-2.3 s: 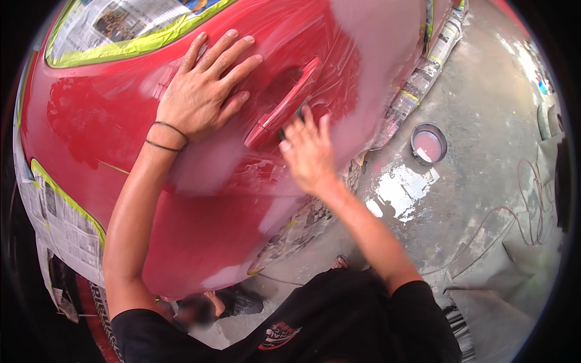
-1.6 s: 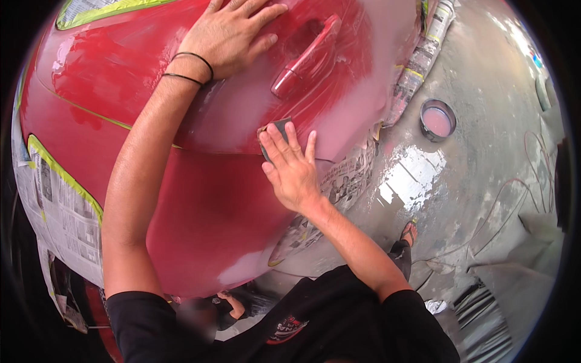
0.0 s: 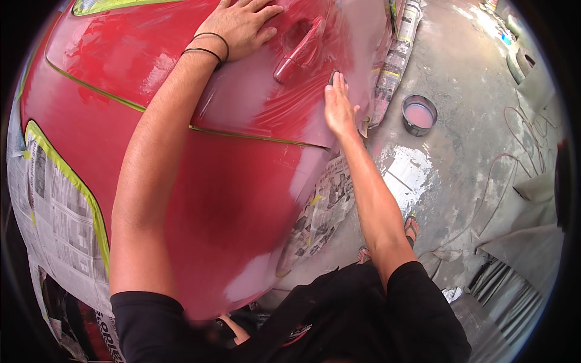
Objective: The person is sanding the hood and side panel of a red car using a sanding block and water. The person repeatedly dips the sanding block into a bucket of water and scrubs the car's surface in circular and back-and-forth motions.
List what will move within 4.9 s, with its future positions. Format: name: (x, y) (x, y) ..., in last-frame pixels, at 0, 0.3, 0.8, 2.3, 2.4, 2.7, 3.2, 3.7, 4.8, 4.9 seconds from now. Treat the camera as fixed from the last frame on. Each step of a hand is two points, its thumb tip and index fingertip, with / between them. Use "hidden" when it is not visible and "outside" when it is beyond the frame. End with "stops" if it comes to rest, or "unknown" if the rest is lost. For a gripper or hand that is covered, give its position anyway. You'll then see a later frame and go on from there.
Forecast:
dark gray sanding block: (335, 80) (327, 97) (343, 94) (325, 142) (327, 141) (331, 118) (336, 81) (331, 50) (341, 107) (344, 102)
left hand: (266, 34)/(272, 9) (263, 31)/(272, 8) (320, 55)/(323, 35) (308, 54)/(321, 49) (307, 55)/(321, 50) (305, 59)/(323, 56) (306, 68)/(325, 60) (307, 68)/(325, 59) (300, 70)/(318, 66) (295, 73)/(314, 69)
right hand: (317, 95)/(325, 79) (321, 103)/(328, 86) (335, 106)/(341, 93) (313, 155)/(324, 135) (317, 152)/(326, 132) (344, 115)/(350, 107) (328, 94)/(334, 78) (324, 60)/(332, 46) (335, 108)/(338, 97) (340, 105)/(343, 98)

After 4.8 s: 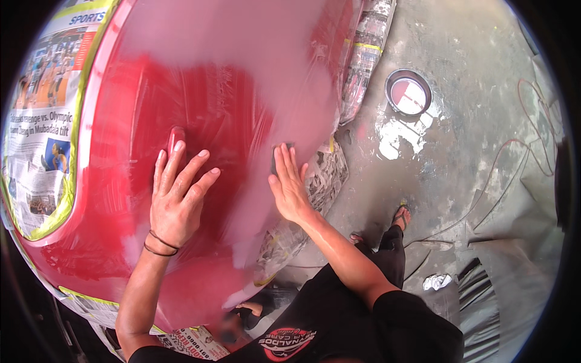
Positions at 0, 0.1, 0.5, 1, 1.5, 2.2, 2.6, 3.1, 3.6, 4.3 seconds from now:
dark gray sanding block: (281, 158) (291, 136) (291, 157) (298, 144) (311, 142) hidden hidden hidden hidden (154, 21)
left hand: (195, 187)/(213, 172) (193, 192)/(211, 177) (191, 192)/(210, 177) (180, 188)/(199, 174) (175, 193)/(189, 179) (169, 191)/(184, 177) (183, 193)/(196, 181) (199, 180)/(214, 166) (199, 179)/(213, 151) (212, 188)/(218, 162)
right hand: (270, 167)/(280, 138) (283, 148)/(293, 124) (282, 176)/(288, 149) (292, 158)/(298, 135) (311, 146)/(316, 134) (336, 102)/(339, 102) (307, 87)/(315, 73) (280, 44)/(299, 27) outside (164, 54)/(142, 33)

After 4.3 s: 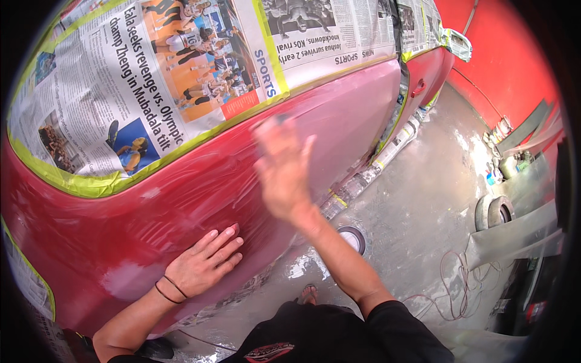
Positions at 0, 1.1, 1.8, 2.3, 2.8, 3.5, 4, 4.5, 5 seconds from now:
dark gray sanding block: (275, 132) (371, 214) (371, 229) (371, 239) (371, 227) hidden hidden hidden (373, 78)
left hand: (222, 268)/(236, 254) (340, 276)/(337, 265) (342, 259)/(340, 259) (366, 233)/(364, 234) (365, 227)/(359, 223) (180, 206)/(181, 189) (240, 188)/(263, 167) (250, 169)/(280, 148) (264, 163)/(290, 141)
right hand: (259, 162)/(261, 129) (376, 207)/(367, 208) (344, 255)/(345, 255) (375, 230)/(369, 229) (376, 215)/(368, 217) (189, 218)/(175, 191) (243, 166)/(233, 136) (337, 95)/(337, 74) (367, 79)/(368, 65)

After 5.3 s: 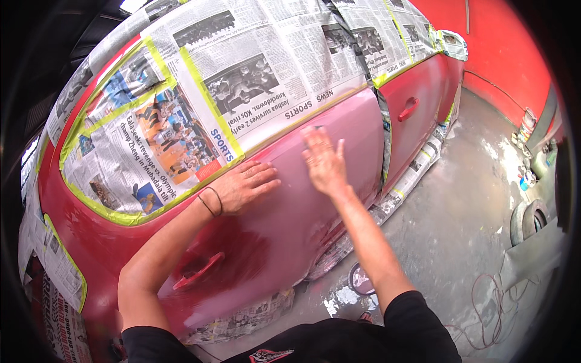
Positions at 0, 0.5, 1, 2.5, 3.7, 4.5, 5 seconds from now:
dark gray sanding block: (315, 139) hidden hidden (360, 108) (357, 113) (348, 126) (352, 128)
left hand: (259, 197)/(276, 182) (267, 204)/(283, 182) (269, 208)/(286, 184) (268, 205)/(285, 177) (270, 206)/(285, 174) (265, 209)/(280, 179) (265, 209)/(279, 179)
right hand: (305, 151)/(306, 130) (346, 114)/(354, 101) (370, 90)/(381, 86) (353, 109)/(358, 97) (349, 115)/(354, 100) (338, 131)/(348, 116) (368, 104)/(376, 97)

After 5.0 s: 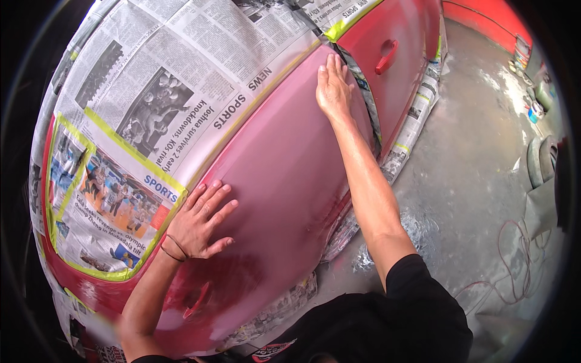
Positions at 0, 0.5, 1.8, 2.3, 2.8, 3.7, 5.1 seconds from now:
dark gray sanding block: (311, 106) (316, 107) (324, 136) (341, 135) (356, 134) (366, 142) (233, 166)
left hand: (230, 237)/(235, 201) (226, 231)/(233, 198) (251, 198)/(266, 173) (248, 201)/(263, 174) (248, 195)/(266, 168) (243, 192)/(266, 164) (175, 319)/(167, 312)
right hand: (325, 68)/(335, 56) (307, 116)/(312, 95) (313, 143)/(327, 126) (331, 130)/(342, 120) (359, 124)/(365, 115) (367, 135)/(373, 130) (226, 187)/(233, 157)

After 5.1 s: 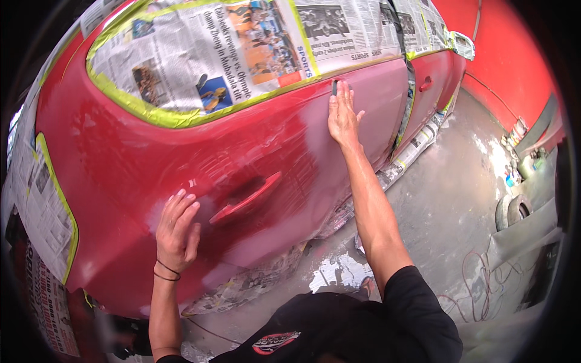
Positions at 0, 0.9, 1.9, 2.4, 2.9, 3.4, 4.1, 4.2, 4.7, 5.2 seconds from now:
dark gray sanding block: (338, 90) (295, 137) (294, 213) (305, 175) (316, 155) (352, 129) (392, 119) (353, 134) (349, 146) (353, 152)
left hand: (195, 222)/(199, 202) (269, 154)/(288, 134) (293, 139)/(321, 128) (299, 143)/(322, 128) (307, 137)/(331, 120) (294, 137)/(308, 120) (307, 172)/(316, 152) (299, 190)/(306, 171) (291, 203)/(296, 186) (299, 205)/(308, 191)
right hand: (327, 100)/(335, 86) (285, 150)/(298, 130) (291, 211)/(302, 199) (297, 179)/(313, 163) (307, 162)/(320, 142) (346, 132)/(355, 117) (378, 119)/(385, 107) (349, 145)/(357, 129) (343, 154)/(352, 140) (346, 160)/(356, 146)

